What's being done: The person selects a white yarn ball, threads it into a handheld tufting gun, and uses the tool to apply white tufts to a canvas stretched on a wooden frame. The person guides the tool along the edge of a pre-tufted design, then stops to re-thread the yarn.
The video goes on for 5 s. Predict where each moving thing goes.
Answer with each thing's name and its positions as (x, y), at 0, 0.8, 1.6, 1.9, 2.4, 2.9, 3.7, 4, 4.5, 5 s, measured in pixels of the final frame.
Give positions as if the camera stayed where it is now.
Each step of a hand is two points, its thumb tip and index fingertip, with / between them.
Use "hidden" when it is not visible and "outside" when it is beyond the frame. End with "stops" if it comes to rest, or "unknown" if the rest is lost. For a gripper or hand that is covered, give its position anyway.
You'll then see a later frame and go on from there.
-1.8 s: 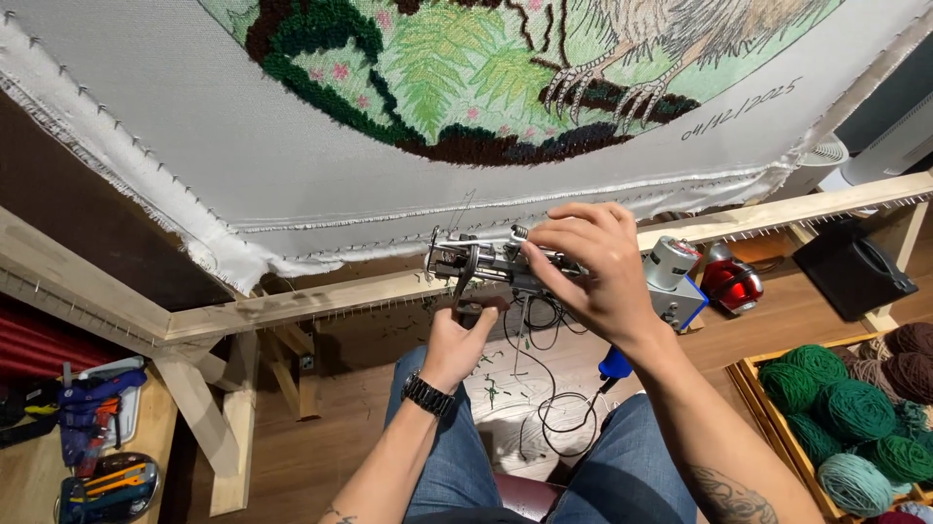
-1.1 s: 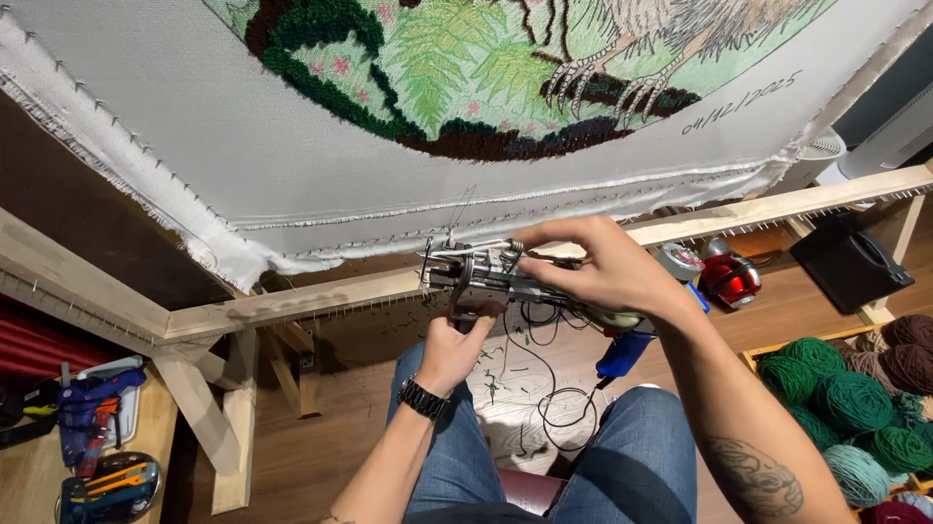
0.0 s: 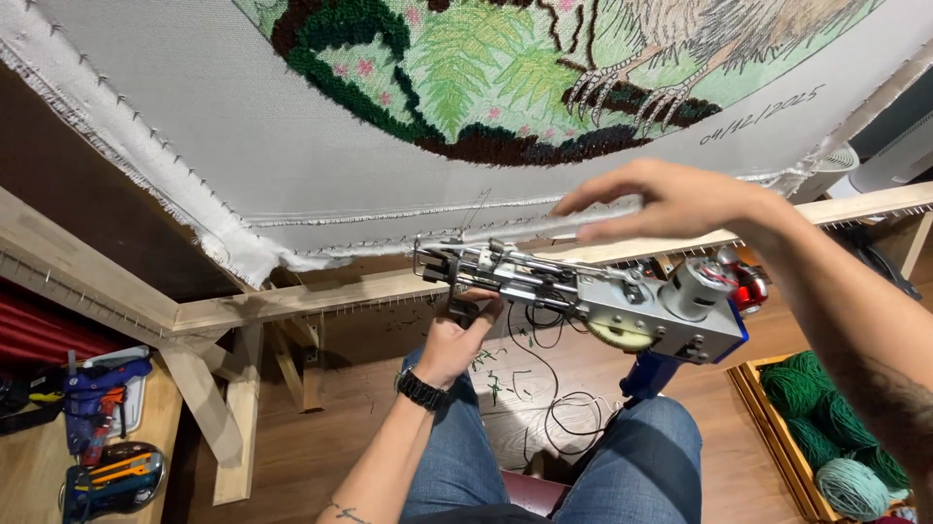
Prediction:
silver and blue tufting gun: (612, 298) (539, 237) (597, 241) (623, 233) (601, 211) (528, 224) (537, 197) (567, 200) (572, 191) (542, 188)
white yarn strand: (532, 227) (479, 291) (506, 286) (518, 283) (507, 258) (478, 278) (465, 247) (483, 243) (488, 231) (465, 231)
left hand: (500, 314)/(500, 303) (465, 261)/(462, 267) (509, 253)/(510, 248) (517, 238)/(515, 230) (510, 209)/(501, 209) (490, 231)/(483, 229) (465, 198)/(467, 207) (481, 197)/(480, 191) (493, 187)/(492, 179) (468, 183)/(469, 178)
right hand: (571, 239)/(552, 221) (597, 250)/(607, 262) (615, 303)/(635, 332) (635, 300)/(652, 328) (630, 296)/(620, 289) (554, 284)/(572, 309) (544, 282)/(555, 303) (568, 285)/(574, 283) (584, 288)/(582, 288) (559, 286)/(556, 272)

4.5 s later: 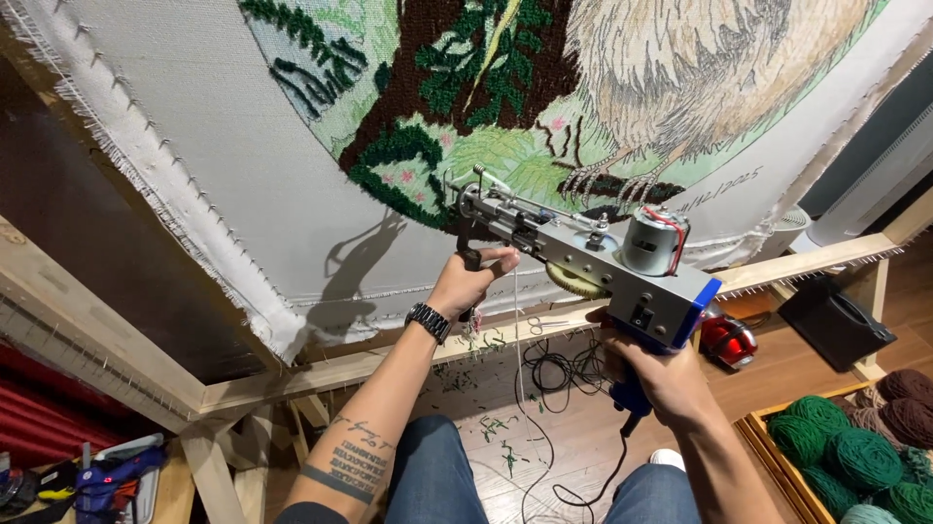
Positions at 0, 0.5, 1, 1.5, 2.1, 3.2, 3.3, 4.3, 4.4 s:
silver and blue tufting gun: (586, 262) (561, 261) (540, 254) (527, 254) (511, 250) (468, 233) (466, 230) (543, 252) (545, 250)
white yarn strand: (516, 298) (497, 299) (478, 294) (468, 292) (464, 288) (435, 274) (426, 274) (477, 289) (471, 290)
left hand: (519, 262)/(515, 255) (498, 260)/(496, 256) (478, 253)/(477, 251) (462, 253)/(461, 252) (455, 248)/(455, 247) (387, 220)/(375, 245) (385, 217)/(374, 243) (476, 253)/(482, 254) (477, 255)/(483, 255)
right hand: (607, 339)/(606, 339) (586, 339)/(582, 328) (563, 335)/(560, 324) (551, 338)/(545, 323) (525, 333)/(519, 324) (487, 317)/(500, 326) (487, 315)/(497, 321) (559, 327)/(564, 352) (554, 324)/(551, 327)

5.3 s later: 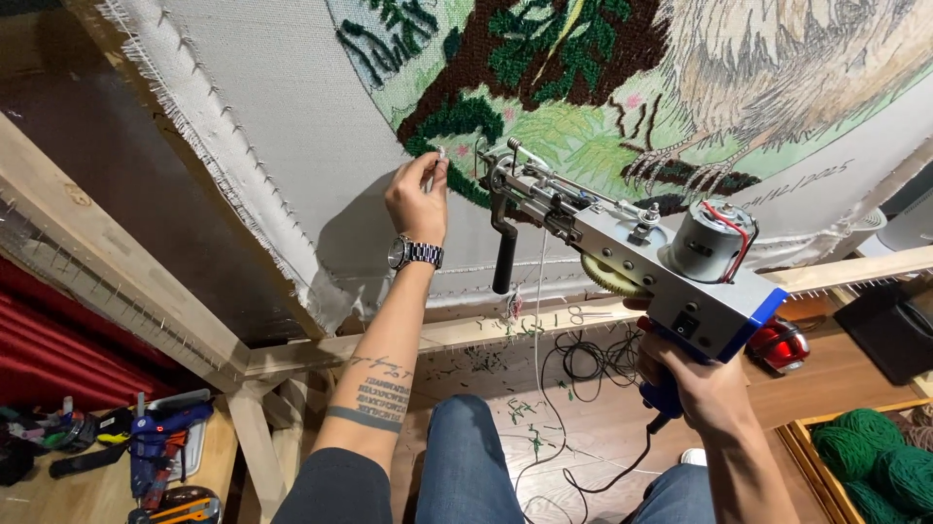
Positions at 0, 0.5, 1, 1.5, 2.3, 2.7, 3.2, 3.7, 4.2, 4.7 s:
silver and blue tufting gun: (627, 253) (614, 255) (598, 253) (594, 251) (586, 248) (578, 239) (531, 223) (539, 215) (537, 208) (573, 222)
white yarn strand: (541, 279) (537, 287) (523, 292) (513, 294) (514, 293) (509, 291) (497, 277) (499, 268) (498, 263) (511, 270)
left hand: (443, 164)/(437, 155) (467, 215)/(469, 212) (520, 258)/(524, 246) (523, 263)/(521, 258) (524, 271)/(512, 251) (518, 263)/(508, 243) (495, 229)/(489, 221) (465, 221)/(459, 218) (460, 204)/(446, 227) (515, 224)/(495, 212)
right hand: (648, 340)/(649, 308) (638, 340)/(627, 304) (629, 346)/(623, 347) (616, 339)/(618, 353) (597, 334)/(596, 348) (591, 329)/(594, 339) (548, 312)/(546, 308) (529, 301)/(520, 284) (524, 297)/(519, 283) (563, 312)/(553, 284)

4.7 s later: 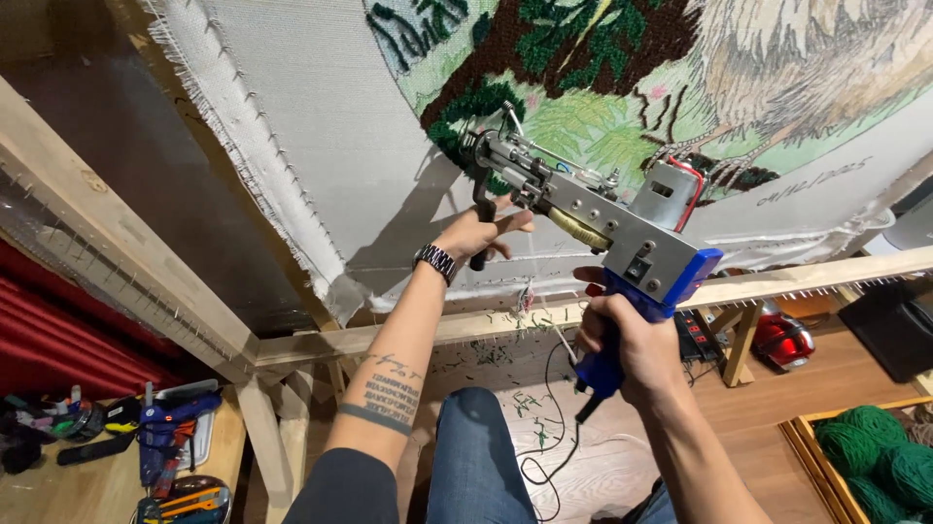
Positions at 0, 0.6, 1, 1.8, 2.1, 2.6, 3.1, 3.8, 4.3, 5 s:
silver and blue tufting gun: (595, 214) (634, 241) (621, 244) (601, 242) (595, 243) (556, 236) (539, 231) (559, 224) (616, 284) (677, 283)
white yarn strand: (531, 262) (545, 283) (544, 280) (528, 281) (524, 279) (524, 266) (464, 230) (499, 232) (530, 285) (582, 299)
left hand: (534, 216)/(511, 204) (563, 240)/(559, 250) (539, 235)/(546, 230) (528, 247)/(533, 247) (502, 256)/(520, 248) (476, 210)/(437, 198) (445, 188)/(423, 199) (472, 190)/(429, 199) (521, 261)/(536, 227) (554, 273)/(558, 241)
right hand: (587, 305)/(577, 277) (645, 335)/(627, 316) (633, 337)/(652, 353) (605, 337)/(632, 364) (598, 337)/(614, 365) (517, 314)/(508, 290) (483, 289)/(485, 275) (508, 292)/(509, 279) (594, 371)/(607, 402) (692, 340)/(700, 354)

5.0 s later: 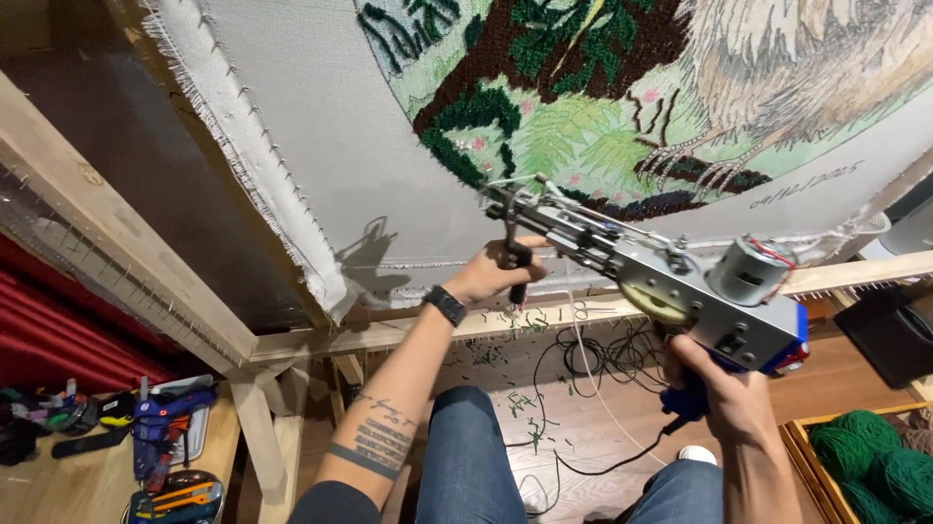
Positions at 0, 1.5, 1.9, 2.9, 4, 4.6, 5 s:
silver and blue tufting gun: (663, 284) (676, 279) (677, 278) (644, 265) (637, 251) (609, 226) (547, 205)
white yarn strand: (570, 298) (587, 295) (587, 296) (571, 293) (570, 292) (563, 269) (557, 297)
left hand: (543, 273)/(548, 241) (468, 181)/(469, 179) (462, 148)/(461, 142) (549, 259)/(551, 240) (563, 239)/(560, 242) (545, 219)/(540, 219) (518, 199)/(516, 197)
right hand: (676, 340)/(684, 354) (696, 337)/(704, 345) (696, 338)/(705, 351) (671, 325)/(685, 331) (656, 327)/(664, 294) (614, 305)/(616, 300) (561, 278)/(577, 254)

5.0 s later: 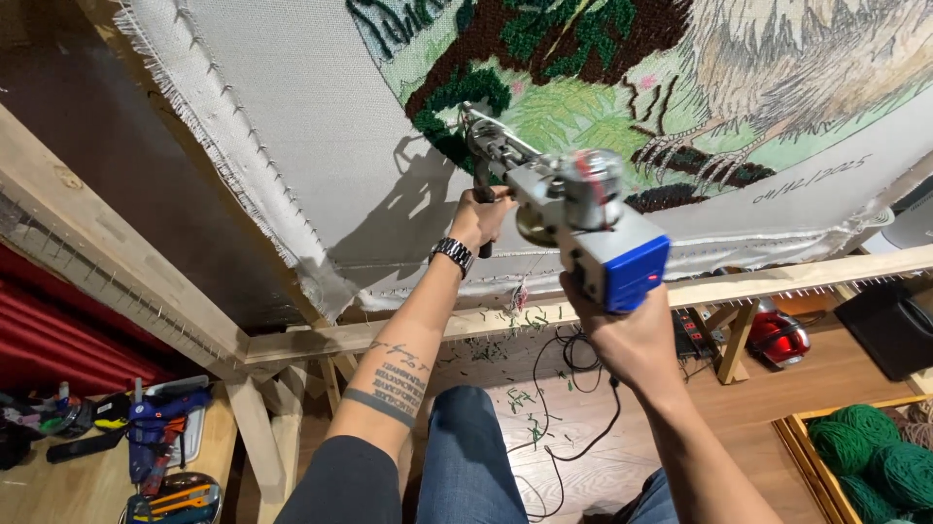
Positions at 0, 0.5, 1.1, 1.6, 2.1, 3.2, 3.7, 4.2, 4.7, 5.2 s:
silver and blue tufting gun: (547, 204) (553, 209) (547, 201) (581, 222) (636, 247) (598, 244) (577, 227) (533, 216) (541, 208) (594, 239)
white yarn strand: (557, 298) (529, 296) (521, 280) (570, 289) (581, 286) (558, 289) (567, 292) (608, 342) (610, 340) (577, 312)
left hand: (517, 196)/(514, 194) (509, 197)/(498, 205) (513, 189)/(503, 193) (533, 210)/(534, 207) (574, 236)/(569, 227) (560, 248)/(549, 232) (545, 230)/(537, 214) (499, 207)/(496, 210) (502, 194)/(501, 195) (545, 228)/(547, 212)
right hand: (562, 284)/(578, 257) (548, 279)/(560, 298) (560, 278)/(571, 298) (587, 298)/(599, 309) (635, 329)/(651, 326) (617, 337)/(637, 300) (603, 324)/(626, 274) (617, 307)/(598, 239) (622, 297)/(608, 239) (646, 324)/(651, 275)

